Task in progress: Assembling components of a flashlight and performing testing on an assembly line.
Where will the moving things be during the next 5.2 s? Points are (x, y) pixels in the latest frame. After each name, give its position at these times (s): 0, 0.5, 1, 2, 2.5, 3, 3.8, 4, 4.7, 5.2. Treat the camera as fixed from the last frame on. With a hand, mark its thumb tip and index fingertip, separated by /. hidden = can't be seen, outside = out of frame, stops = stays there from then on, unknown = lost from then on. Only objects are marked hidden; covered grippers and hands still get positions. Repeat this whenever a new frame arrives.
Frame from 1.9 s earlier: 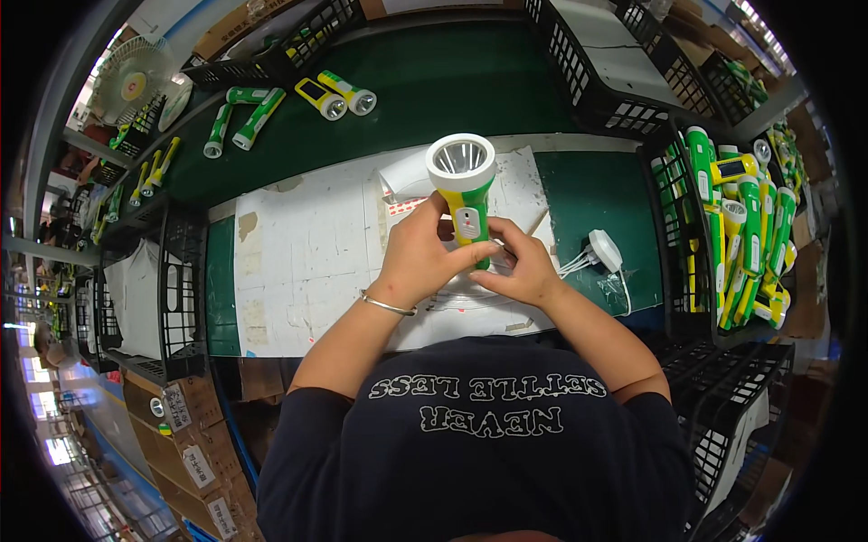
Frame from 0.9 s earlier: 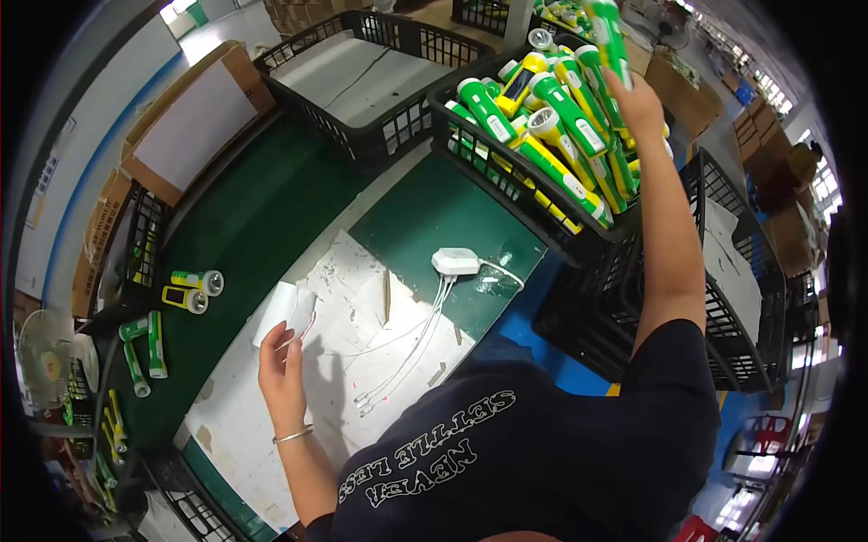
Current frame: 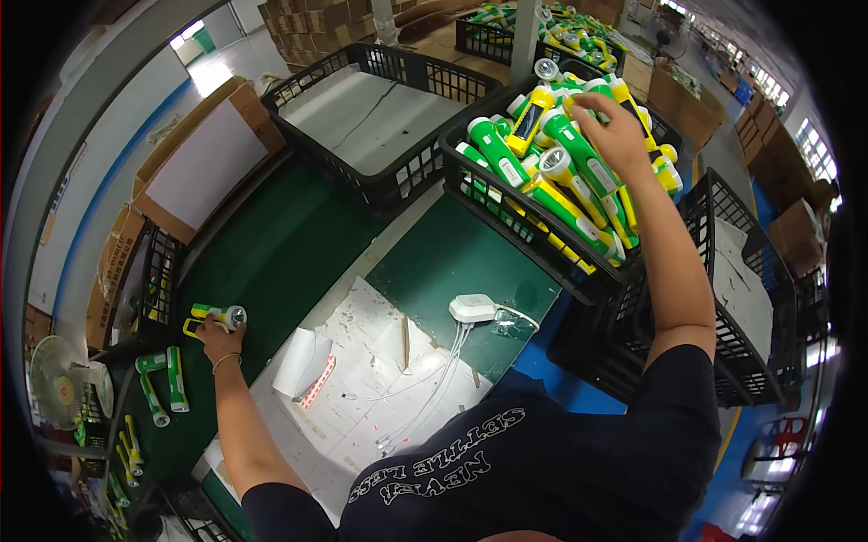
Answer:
green and yellow flashlight: (203, 329) (254, 363) (326, 386) (324, 397) (312, 413) (312, 405) (318, 433) (313, 440) (308, 408) (308, 406)
white charging cable: (400, 390) (400, 390) hidden hidden (368, 372) (394, 391) (402, 393) (395, 397) (352, 353) (355, 348)
left hand: (237, 329)/(211, 314) (216, 362)/(218, 362) (298, 366)/(320, 348) (314, 365)/(326, 352) (292, 372)/(316, 358) (294, 366)/(311, 356) (337, 441)/(320, 410) (326, 461)/(309, 435) (351, 421)/(313, 397) (346, 412)/(310, 388)
right hand: (574, 115)/(577, 102) (362, 343)/(344, 310) (354, 407)/(355, 406) (365, 396)/(372, 388) (361, 430)/(373, 407) (317, 388)/(341, 376) (375, 395)/(338, 365) (374, 391)/(332, 359) (344, 380)/(350, 377) (346, 373)/(355, 372)

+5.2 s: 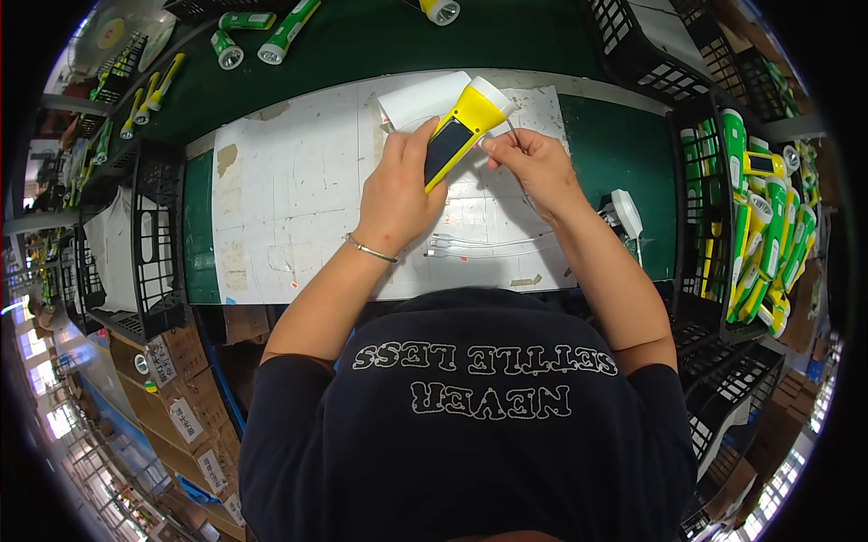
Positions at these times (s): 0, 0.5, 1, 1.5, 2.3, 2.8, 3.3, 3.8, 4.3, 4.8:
green and yellow flashlight: (458, 133) (445, 173) (436, 155) (472, 226) (184, 143) (171, 274) stops
green and yellow flashlight: (435, 7) (435, 7) (435, 7) (435, 7) (435, 7) (435, 7) outside (392, 49) (432, 179) (459, 170)
black plastic crate with paper liner: (125, 244) (125, 244) (125, 244) (125, 244) (125, 244) (134, 244) (153, 238) stops
white charging cable: (513, 135) (518, 170) (507, 201) (507, 201) (507, 201) (507, 201) (507, 201) (507, 201) (507, 201) (516, 204)
left hand: (437, 181)/(434, 125) (467, 197)/(461, 168) (453, 202)/(434, 146) (480, 247)/(500, 217) (197, 175)/(167, 165) (149, 217)/(147, 221) (194, 218)/(188, 218) (310, 100)/(319, 87) (457, 135)/(481, 139) (450, 126)/(475, 142)
right hand: (485, 147)/(488, 155) (487, 156)/(483, 160) (529, 117)/(516, 115) (509, 139)/(499, 147) (537, 125)/(523, 132) (504, 143)/(500, 149) (468, 20)/outside (485, 65)/(471, 31) (540, 165)/(537, 140) (527, 197)/(526, 183)

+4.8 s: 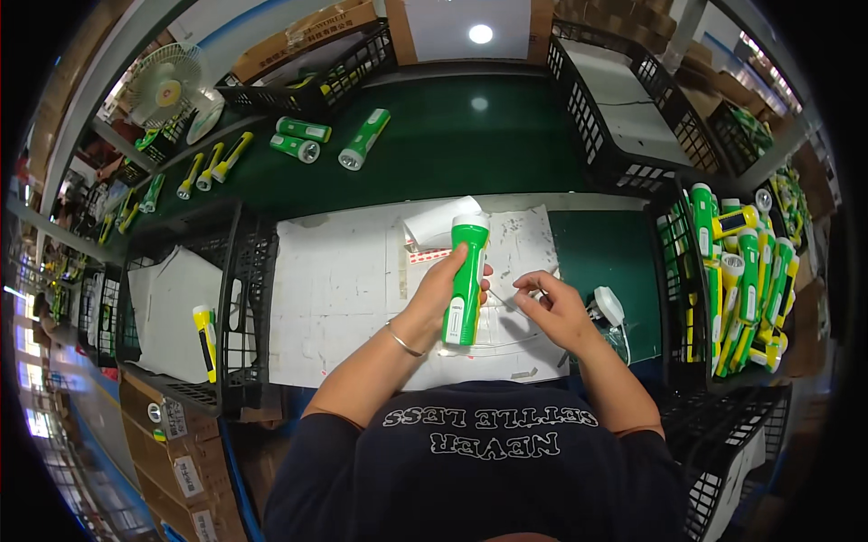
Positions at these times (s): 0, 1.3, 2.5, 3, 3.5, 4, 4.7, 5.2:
green and yellow flashlight: (465, 280) (456, 285) (438, 281) (463, 274) (416, 243) (233, 287) (240, 290) (240, 290)
green and yellow flashlight: (364, 138) (364, 138) (364, 138) (364, 138) (364, 138) (364, 138) (398, 122) (461, 228)
white charging cable: (513, 306) hidden (487, 279) (501, 272) (499, 281) (504, 278) (492, 301) hidden
left hand: (460, 245)/(479, 257) (456, 248)/(476, 258) (448, 310)/(434, 273) (470, 305)/(456, 267) (414, 273)/(392, 234) (231, 299)/(224, 299) (402, 137)/(376, 113) (441, 194)/(475, 198)
right hand: (520, 300)/(520, 288) (463, 258)/(488, 271) (480, 281)/(483, 277) (488, 276)/(492, 278) (487, 291)/(494, 298) (493, 284)/(495, 280) (519, 286)/(521, 274) (467, 284)/(462, 281)

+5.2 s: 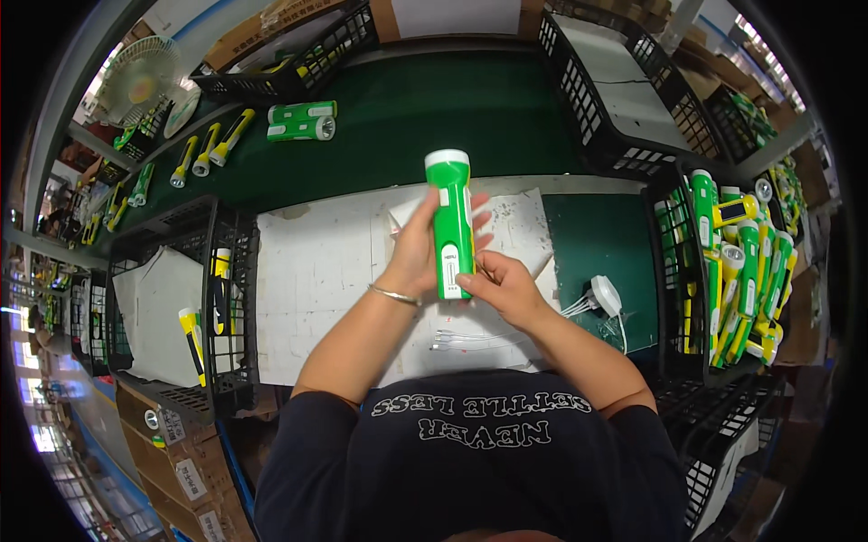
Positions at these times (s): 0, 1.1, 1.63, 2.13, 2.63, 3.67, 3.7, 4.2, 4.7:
green and yellow flashlight: (452, 225) (451, 261) (460, 271) (465, 269) (446, 291) (461, 265) (461, 265) (464, 266) (481, 288)
white charging cable: hidden hidden (507, 303) (516, 309) (518, 309) (518, 307) (517, 307) (520, 311) (482, 282)
left hand: (428, 186)/(465, 188) (442, 222)/(458, 223) (443, 222)/(471, 232) (475, 293)/(473, 246) (420, 335)/(426, 289) (459, 312)/(445, 261) (459, 313)/(446, 261) (459, 304)/(446, 256) (478, 334)/(466, 288)
right hand: (459, 282)/(453, 277) (482, 335)/(493, 331) (458, 261)/(484, 266) (497, 271)/(491, 231) (488, 309)/(468, 251) (485, 277)/(487, 304) (487, 278)/(490, 306) (484, 278)/(497, 305) (495, 250)/(504, 243)

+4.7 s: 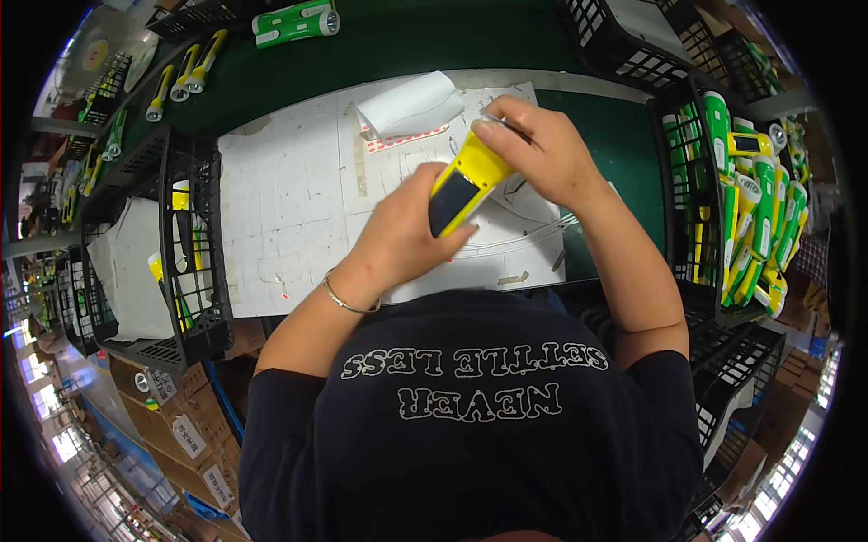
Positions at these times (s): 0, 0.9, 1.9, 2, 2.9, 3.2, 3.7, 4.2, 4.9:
green and yellow flashlight: (468, 183) (483, 187) (428, 179) (429, 177) (149, 240) (162, 248) (186, 261) stops
green and yellow flashlight: (297, 31) (297, 31) (297, 31) (297, 31) (297, 31) (297, 31) outside (418, 153) (437, 170)
white charging cable: (515, 214) (515, 214) (515, 214) (515, 214) (515, 214) (515, 214) (515, 214) (477, 181) (470, 172)
left hand: (465, 237)/(450, 182) (471, 237)/(462, 186) (421, 146)/(448, 158) (419, 143)/(446, 157) (164, 241)/(153, 226) (206, 80)/(194, 58) (342, 36)/(337, 10) (412, 115)/(443, 125) (420, 119)/(451, 135)
right hand: (484, 130)/(494, 130) (504, 136)/(492, 140) (508, 198)/(494, 187) (504, 200)/(491, 189) (487, 205)/(480, 185) (487, 206)/(481, 185) (488, 201)/(484, 181) (498, 198)/(492, 187) (464, 219)/(477, 216)

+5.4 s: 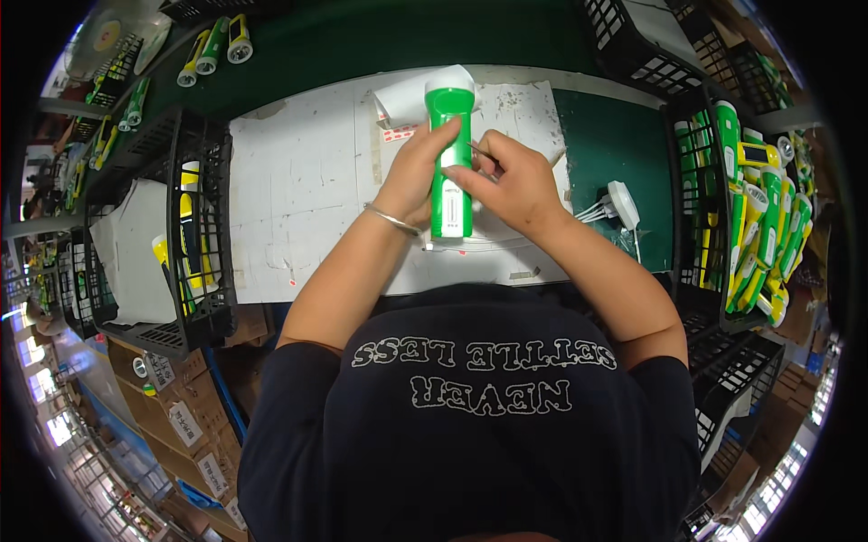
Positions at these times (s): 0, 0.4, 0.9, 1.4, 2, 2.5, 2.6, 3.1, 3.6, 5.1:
green and yellow flashlight: (452, 160) (465, 173) (417, 186) (435, 168) (456, 146) (435, 158) (450, 159) (402, 141) (418, 151) (414, 160)
white charging cable: (484, 157) (523, 205) (524, 201) (484, 161) (496, 152) (499, 147) (560, 218) stops
left hand: (450, 121)/(464, 126) (466, 200)/(464, 152) (436, 223)/(426, 179) (451, 193)/(434, 155) (459, 191)/(442, 140) (423, 144)/(436, 144) (416, 132)/(454, 143) (373, 121)/(425, 122) (403, 131)/(432, 127) (410, 129)/(418, 107)
right hand: (456, 169)/(493, 174) (498, 173)/(493, 132) (478, 176)/(470, 131) (471, 166)/(472, 170) (479, 169)/(490, 176) (502, 166)/(513, 163) (494, 176)/(500, 170) (463, 258)/(473, 255) (439, 174)/(483, 171) (433, 212)/(466, 193)

